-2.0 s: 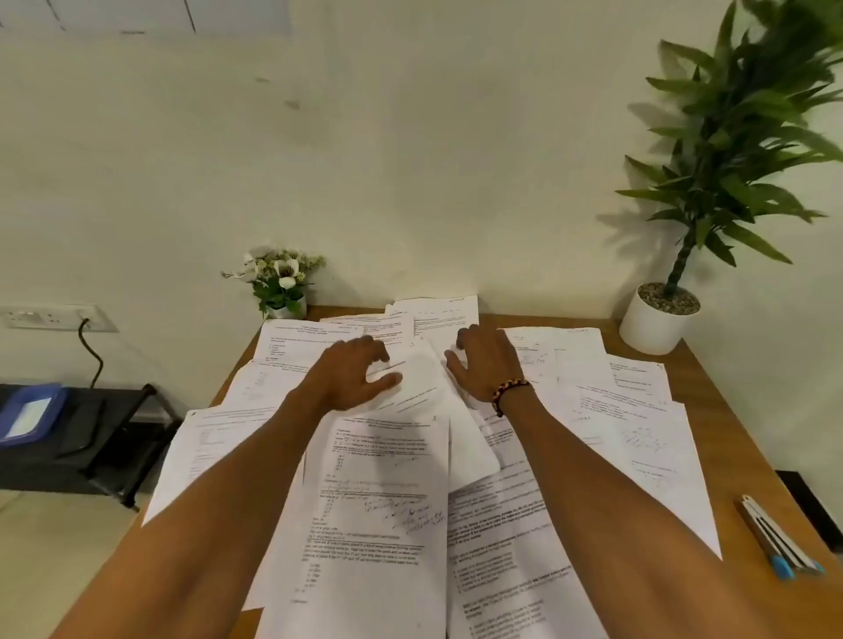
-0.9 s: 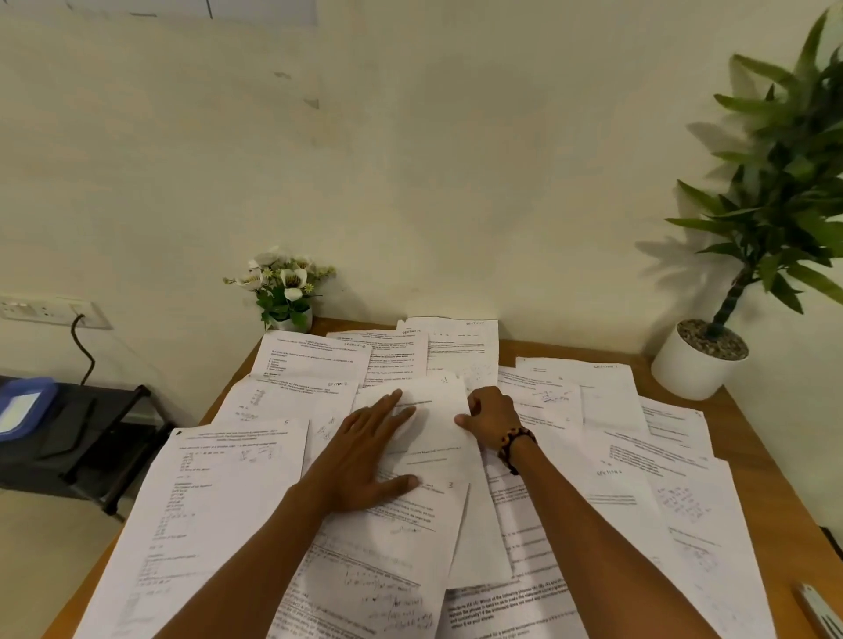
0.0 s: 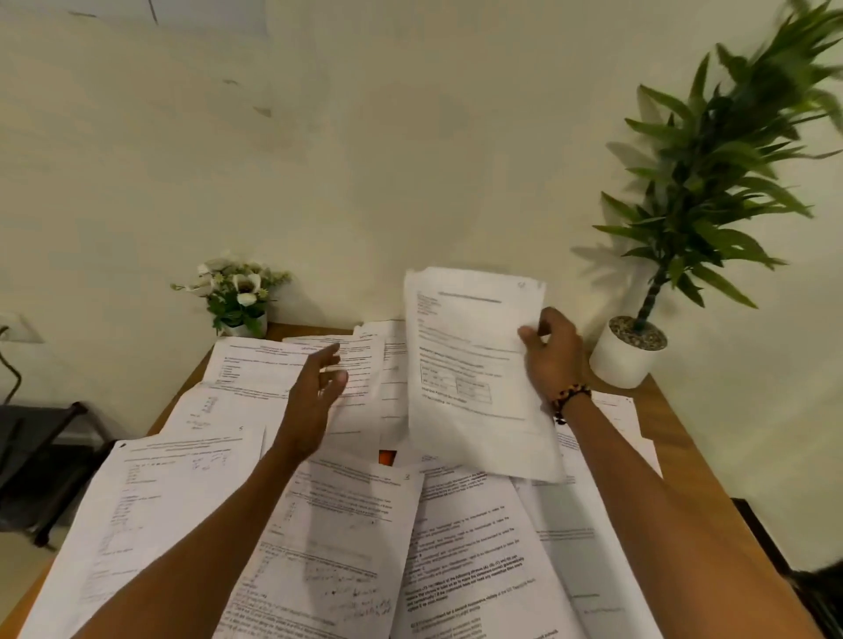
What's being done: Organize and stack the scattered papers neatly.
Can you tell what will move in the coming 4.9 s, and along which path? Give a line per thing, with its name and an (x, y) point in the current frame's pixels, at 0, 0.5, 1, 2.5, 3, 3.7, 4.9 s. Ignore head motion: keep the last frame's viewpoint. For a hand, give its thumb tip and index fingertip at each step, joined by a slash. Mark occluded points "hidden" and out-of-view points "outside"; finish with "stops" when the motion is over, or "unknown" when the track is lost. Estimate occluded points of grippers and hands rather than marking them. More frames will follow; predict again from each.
printed sheet with a table (top of paper stack): (479, 373) (397, 522) (303, 586) (201, 617) (268, 549) (277, 537) (280, 525)
printed sheet with dense paragraphs: (257, 365) (257, 365) (257, 365) (257, 365) (257, 365) (259, 372) (376, 354)
left hand: (351, 372)/(341, 345) (411, 419)/(406, 393) (342, 455)/(356, 447) (222, 492)/(234, 474) (264, 449)/(266, 425) (272, 444)/(272, 429) (278, 421)/(273, 419)
right hand: (529, 329)/(543, 341) (435, 432)/(460, 443) (427, 448)/(443, 460) (265, 469)/(270, 451) (295, 422)/(304, 401) (308, 366)/(334, 357) (376, 277)/(403, 281)

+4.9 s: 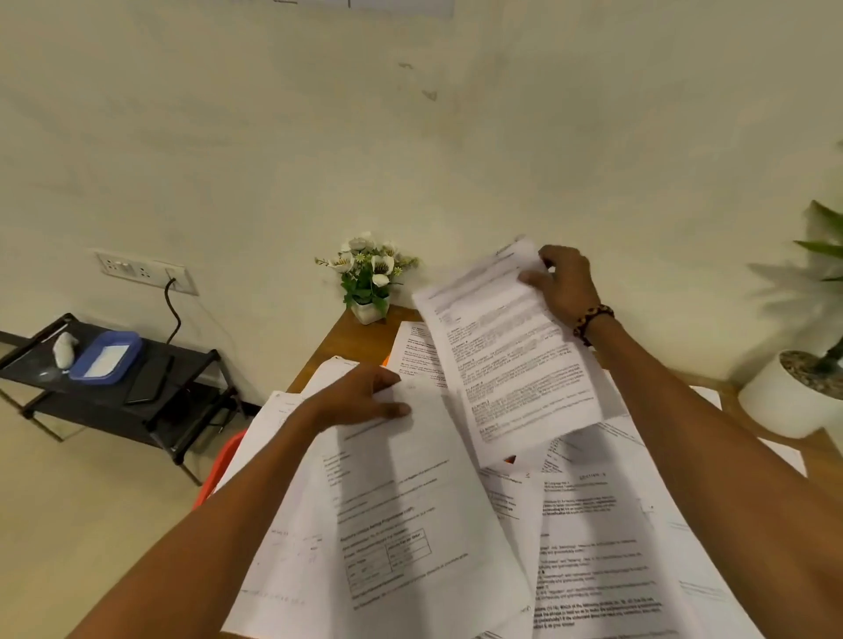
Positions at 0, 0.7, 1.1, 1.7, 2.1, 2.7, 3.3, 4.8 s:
printed sheet with a table (top of paper stack): (411, 507) (497, 469) (495, 490) (421, 574) (397, 617) (404, 627) (493, 621) (510, 470)
question sheet with handwritten notes: (514, 520) (514, 520) (514, 520) (514, 520) (514, 520) (509, 571) hidden hidden
left hand: (410, 404)/(406, 402) (464, 368)/(447, 344) (468, 374)/(462, 351) (440, 443)/(450, 424) (448, 503)/(451, 475) (465, 506)/(457, 480) (505, 480)/(515, 447) (438, 393)/(439, 381)
right hand: (518, 273)/(547, 281) (484, 339)/(504, 377) (475, 395)/(472, 388) (511, 399)/(504, 418) (543, 475)/(557, 489) (534, 503)/(547, 508) (513, 504)/(523, 490) (596, 459)/(600, 438)

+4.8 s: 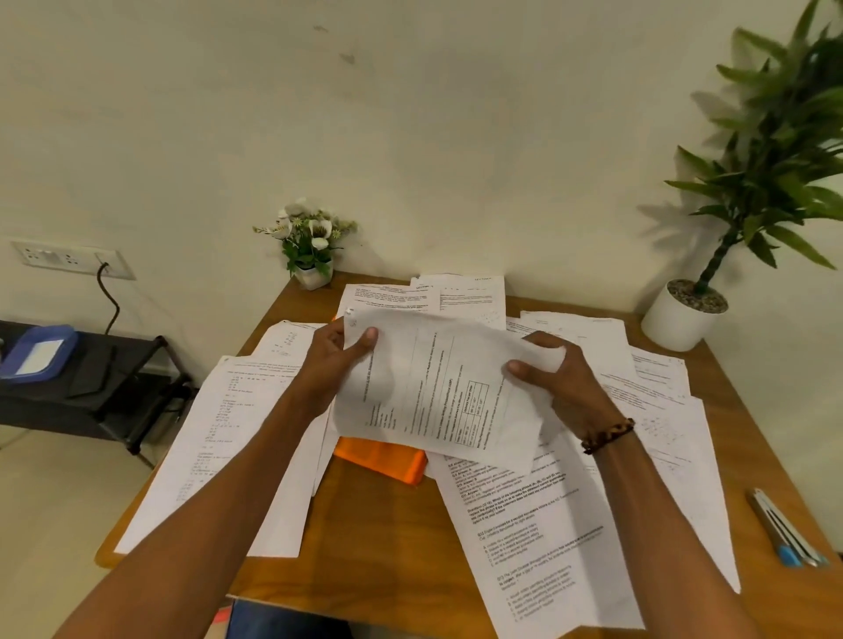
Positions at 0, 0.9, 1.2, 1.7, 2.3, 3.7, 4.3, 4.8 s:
printed sheet with a table (top of paper stack): (441, 389) (394, 431) (372, 449) (385, 444) (383, 438) (404, 420) (429, 427) (445, 430)
multiple-choice question sheet: (224, 448) (224, 448) (224, 448) (224, 448) (224, 448) (224, 448) (224, 448) (257, 467)
left hand: (375, 331)/(376, 322) (376, 350)/(357, 335) (372, 362)/(365, 327) (372, 364)/(362, 339) (368, 364)/(366, 337) (370, 323)/(362, 315) (320, 349)/(315, 342) (301, 391)/(287, 351)
right hand: (509, 369)/(514, 354) (474, 322)/(464, 347) (435, 329)/(442, 336) (426, 305)/(436, 305) (436, 303)/(439, 301) (400, 320)/(409, 339) (413, 359)/(414, 331) (429, 364)/(432, 338)

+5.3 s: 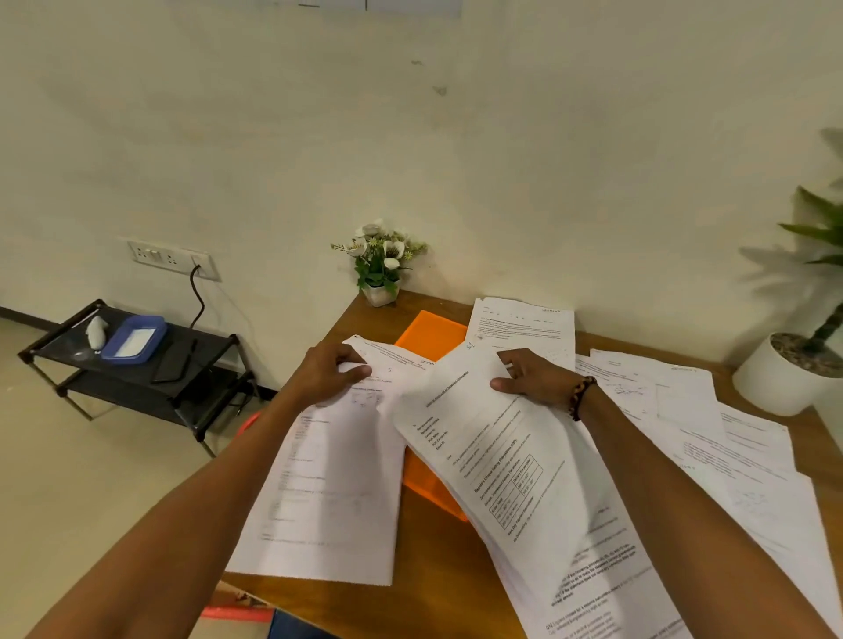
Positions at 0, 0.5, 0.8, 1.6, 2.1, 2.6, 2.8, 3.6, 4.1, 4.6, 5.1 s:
printed sheet with a table (top of paper stack): (490, 455) (437, 453) (430, 452) (417, 473) (441, 520) (488, 563) (513, 567) (570, 581) (560, 564) (552, 566) (551, 565)
multiple-choice question sheet: (329, 474) (350, 467) (368, 524) hidden hidden hidden hidden hidden hidden hidden hidden
printed sheet with section heading: (702, 511) (702, 511) (702, 511) (702, 511) (702, 511) (702, 511) (702, 511) (760, 613) (765, 611) (787, 587) outside
printed sheet with bold questions: (606, 573) (606, 573) (606, 573) (606, 573) (608, 628) outside outside outside (702, 628) stops
left hand: (371, 369)/(366, 367) (420, 342)/(409, 349) (432, 340)/(421, 346) (439, 382)/(436, 361) (497, 434)/(486, 394) (565, 487)/(552, 444) (588, 488)/(583, 448) (639, 506)/(632, 461) (629, 503)/(619, 455) (631, 501)/(627, 456) (631, 504)/(619, 452)
right hand: (492, 380)/(481, 368) (460, 378)/(463, 366) (453, 372)/(461, 362) (451, 392)/(454, 381) (558, 466)/(550, 462) (652, 510)/(654, 499) (646, 524)/(653, 503) (702, 498)/(725, 493) (760, 539)/(747, 520) (795, 525)/(793, 515) outside

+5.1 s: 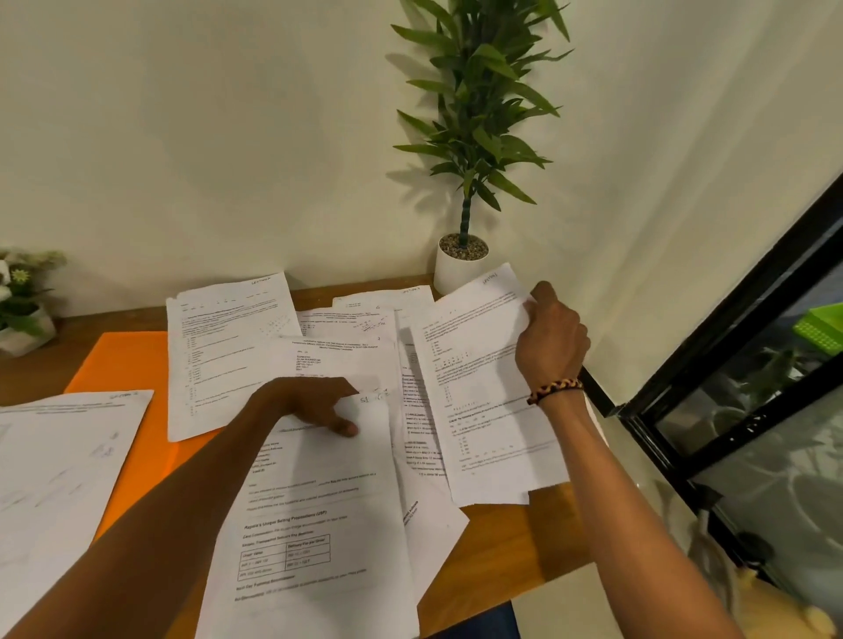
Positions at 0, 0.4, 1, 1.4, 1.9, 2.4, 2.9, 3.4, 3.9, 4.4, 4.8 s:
printed sheet with a table (top of paper stack): (314, 524) (367, 493) (377, 473) (376, 467) (381, 457) (369, 412) (348, 333) (343, 325) (272, 366) (240, 427) (254, 414)
printed sheet with section heading: (490, 389) (476, 397) (437, 391) (417, 384) hidden hidden hidden hidden hidden hidden hidden
left hand: (360, 431)/(352, 388) (373, 387)/(370, 352) (362, 372)/(350, 355) (371, 366)/(359, 336) (370, 365)/(357, 336) (312, 345)/(305, 329) (311, 298)/(303, 282) (309, 328)/(314, 321) (230, 346)/(239, 326) (158, 413)/(165, 405) (127, 447)/(121, 421)
right hand: (543, 312)/(539, 309) (516, 318)/(520, 328) (465, 348)/(462, 344) (421, 351)/(427, 367) (365, 388)/(379, 353) (396, 358)/(403, 332) (385, 317)/(394, 288) (376, 323)/(382, 305) (300, 334)/(312, 319) (269, 389)/(266, 372) (282, 389)/(282, 372)

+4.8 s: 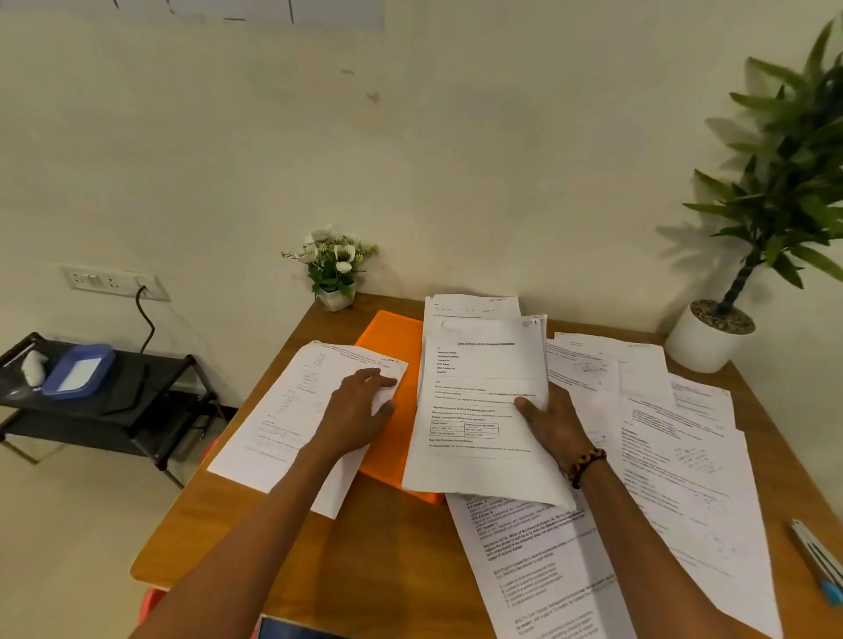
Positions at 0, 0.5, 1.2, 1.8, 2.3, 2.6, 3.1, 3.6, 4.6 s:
printed sheet with a table (top of paper stack): (485, 411) (476, 422) (476, 425) (480, 431) (432, 445) (416, 408) (445, 348) (488, 340) (486, 351)
question sheet with pen scribbles: (306, 422) (310, 425) (331, 433) (335, 440) (334, 447) hidden hidden hidden hidden
left hand: (396, 400)/(394, 380) (401, 414)/(400, 387) (387, 393)/(392, 354) (385, 359)/(380, 351) (421, 322)/(414, 338) (438, 273)/(401, 300) (426, 275)/(423, 278) (420, 325)/(422, 309) (439, 350)/(441, 339)
right hand: (516, 399)/(516, 384) (507, 411)/(507, 398) (506, 411)/(505, 397) (507, 411)/(505, 397) (458, 397)/(454, 382) (447, 374)/(448, 353) (479, 328)/(514, 305) (552, 315)/(572, 316) (538, 355)/(550, 345)

